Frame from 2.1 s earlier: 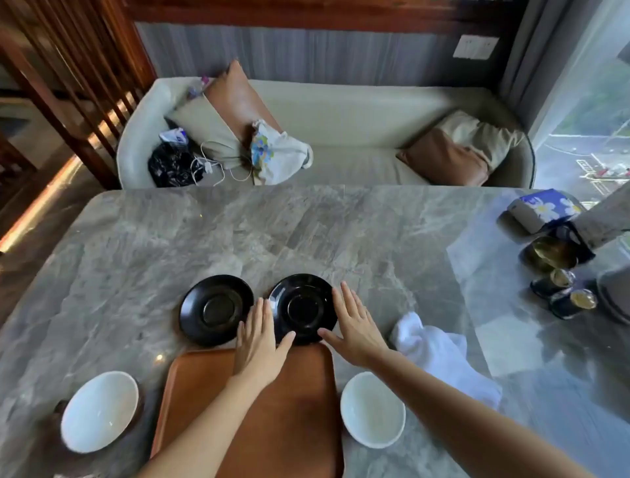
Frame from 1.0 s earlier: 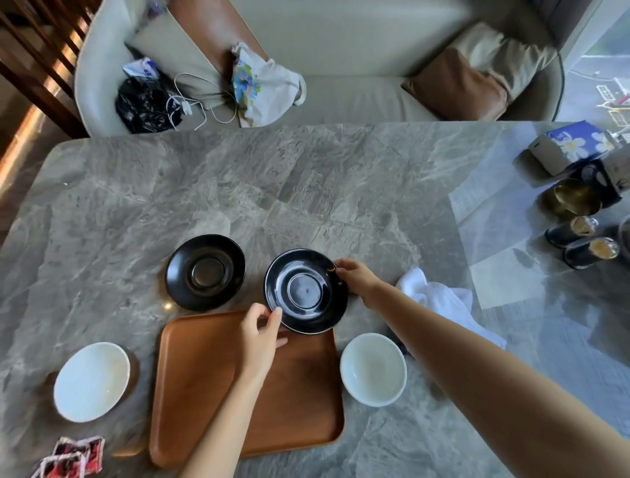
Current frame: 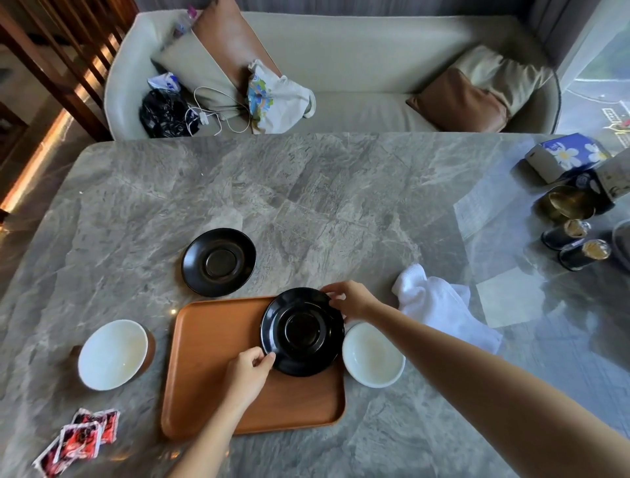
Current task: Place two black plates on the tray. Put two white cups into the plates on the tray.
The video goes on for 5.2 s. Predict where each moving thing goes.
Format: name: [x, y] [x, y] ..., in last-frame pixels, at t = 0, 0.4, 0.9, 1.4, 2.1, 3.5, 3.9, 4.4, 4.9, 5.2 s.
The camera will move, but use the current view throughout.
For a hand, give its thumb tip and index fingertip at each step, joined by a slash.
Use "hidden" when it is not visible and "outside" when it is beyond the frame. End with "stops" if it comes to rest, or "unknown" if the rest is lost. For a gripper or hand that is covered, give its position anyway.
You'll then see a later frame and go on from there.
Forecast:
matte black saucer: [219, 262] [219, 262] [219, 262] [221, 262] [218, 254] [209, 338] stops
left hand: [272, 354]/[262, 373] [274, 353]/[266, 372] [255, 349]/[247, 359] [191, 262]/[182, 254] [184, 267]/[183, 251] [180, 375]/[174, 375] [180, 374]/[171, 381] [180, 373]/[172, 379] [175, 388]/[168, 392] [136, 352]/[133, 342]
right hand: [339, 298]/[319, 293] [338, 299]/[318, 294] [323, 290]/[317, 284] [252, 262]/[259, 254] [257, 255]/[243, 245] [225, 304]/[228, 293] [224, 302]/[230, 295] [225, 303]/[232, 295] [235, 318]/[239, 295] [326, 326]/[329, 304]

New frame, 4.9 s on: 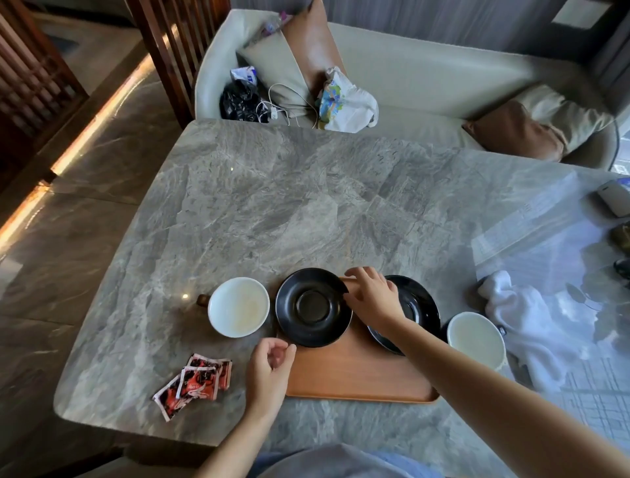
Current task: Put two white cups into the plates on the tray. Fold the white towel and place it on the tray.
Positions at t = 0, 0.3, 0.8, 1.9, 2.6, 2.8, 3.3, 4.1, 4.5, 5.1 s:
white cup with brown outside: [238, 307] [238, 307] [236, 304] [273, 291] [312, 300] [313, 300] stops
white cup with black outside: [476, 341] [476, 341] [476, 342] [440, 311] [411, 301] stops
white towel: [527, 326] [527, 326] [527, 326] [527, 326] [527, 326] [527, 326] [527, 326] [527, 326] [527, 326] [516, 333]
left hand: [293, 346]/[288, 348] [269, 306]/[270, 296] [216, 305]/[216, 294] [251, 296]/[240, 315] [290, 299]/[282, 314] [292, 298]/[282, 312] [316, 302]/[300, 262] [506, 340]/[509, 290] [550, 373]/[538, 343] [525, 383]/[538, 382]
right hand: [345, 292]/[347, 272] [432, 311]/[434, 292] [490, 346]/[493, 327] [456, 333]/[449, 347] [429, 319]/[435, 338] [428, 317]/[437, 339] [427, 313]/[448, 299] [517, 358]/[536, 321] [562, 363]/[562, 333] [575, 366]/[561, 361]

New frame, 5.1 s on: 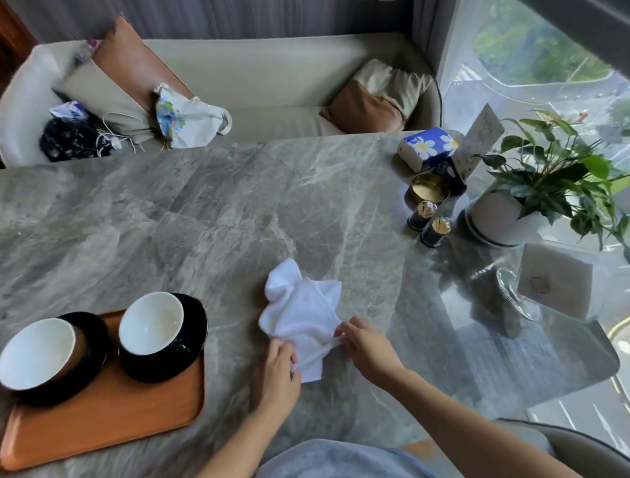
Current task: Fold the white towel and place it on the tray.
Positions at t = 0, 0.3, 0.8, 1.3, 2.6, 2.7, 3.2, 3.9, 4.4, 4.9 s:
white towel: [302, 317] [294, 317] [313, 287] [303, 222] [312, 338] [313, 337] stops
left hand: [292, 370]/[296, 366] [252, 352]/[253, 349] [255, 302]/[256, 306] [207, 180]/[210, 183] [244, 306]/[251, 311] [245, 306]/[250, 313] [246, 310]/[233, 320] [289, 336]/[287, 308] [285, 344]/[274, 318] [281, 342]/[264, 319]
right hand: [342, 337]/[334, 335] [345, 337]/[326, 329] [380, 226]/[371, 225] [385, 163]/[375, 176] [377, 288]/[379, 306] [373, 287]/[376, 304] [372, 288]/[372, 303] [318, 330]/[314, 300] [339, 335]/[343, 304] [346, 332]/[349, 300]

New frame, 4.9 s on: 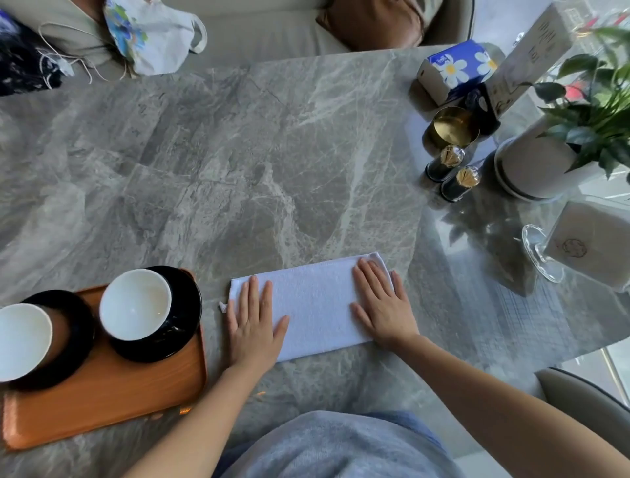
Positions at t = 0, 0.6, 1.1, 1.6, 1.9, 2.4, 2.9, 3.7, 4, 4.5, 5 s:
white towel: [313, 309] [316, 305] [313, 293] [303, 283] [304, 286] [304, 286] [303, 287] [302, 283] [300, 281] [298, 303] [300, 314]
left hand: [284, 315]/[264, 288] [301, 314]/[306, 282] [295, 329]/[282, 286] [291, 318]/[276, 270] [292, 325]/[278, 269] [290, 352]/[295, 330] [292, 370]/[292, 346] [272, 351]/[286, 336] [272, 342]/[278, 333] [273, 327]/[263, 343] [272, 339]/[275, 341]
right hand: [354, 302]/[357, 266] [348, 332]/[336, 321] [327, 289]/[327, 270] [332, 299]/[317, 249] [339, 308]/[328, 254] [344, 339]/[338, 320] [354, 358]/[340, 337] [359, 339]/[342, 338] [352, 334]/[344, 322] [349, 318]/[346, 319] [343, 323]/[341, 328]

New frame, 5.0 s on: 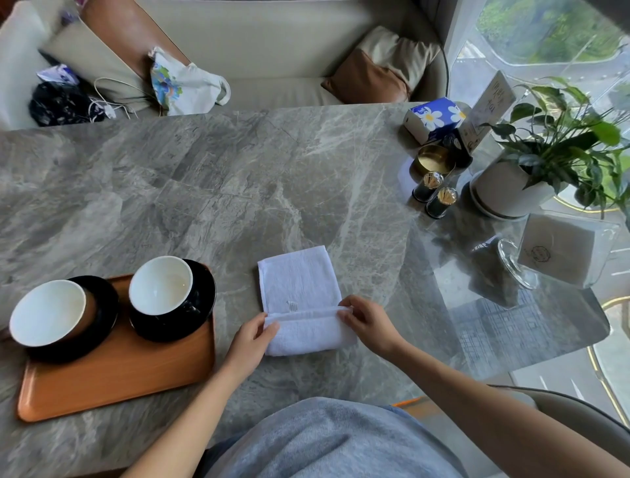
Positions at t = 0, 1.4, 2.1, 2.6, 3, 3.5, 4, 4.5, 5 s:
white towel: [303, 303] [295, 324] [294, 324] [294, 324] [294, 324] [298, 302] [297, 296] [296, 296] [303, 307]
left hand: [277, 323]/[279, 328] [257, 298]/[256, 309] [287, 334]/[286, 302] [277, 349]/[264, 311] [279, 367]/[279, 331] [274, 342]/[284, 309] [277, 332]/[280, 300] [264, 321]/[273, 306] [275, 308]/[271, 311]
right hand: [341, 311]/[340, 315] [327, 283]/[327, 289] [296, 325]/[286, 299] [315, 342]/[319, 300] [325, 374]/[317, 344] [337, 340]/[327, 317] [338, 315]/[324, 301] [332, 316]/[330, 303] [333, 300]/[329, 291]

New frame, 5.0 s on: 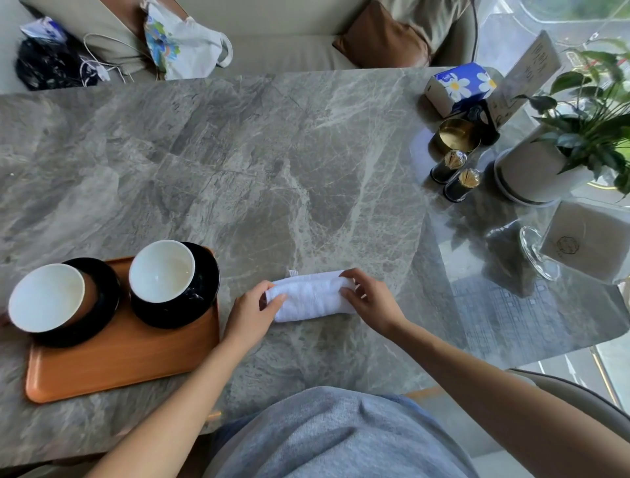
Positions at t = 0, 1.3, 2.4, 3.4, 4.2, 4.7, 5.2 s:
white towel: [311, 297] [309, 287] [310, 289] [309, 290] [292, 309] [193, 348] [168, 347]
left hand: [282, 296]/[277, 300] [277, 283]/[277, 276] [305, 292]/[293, 265] [284, 297]/[265, 293] [272, 303]/[280, 295] [155, 347]/[170, 332] [127, 350]/[130, 333]
right hand: [342, 289]/[339, 280] [349, 273]/[339, 269] [321, 276]/[325, 248] [327, 299]/[319, 281] [319, 292]/[329, 281] [224, 323]/[222, 323] [196, 330]/[202, 314]

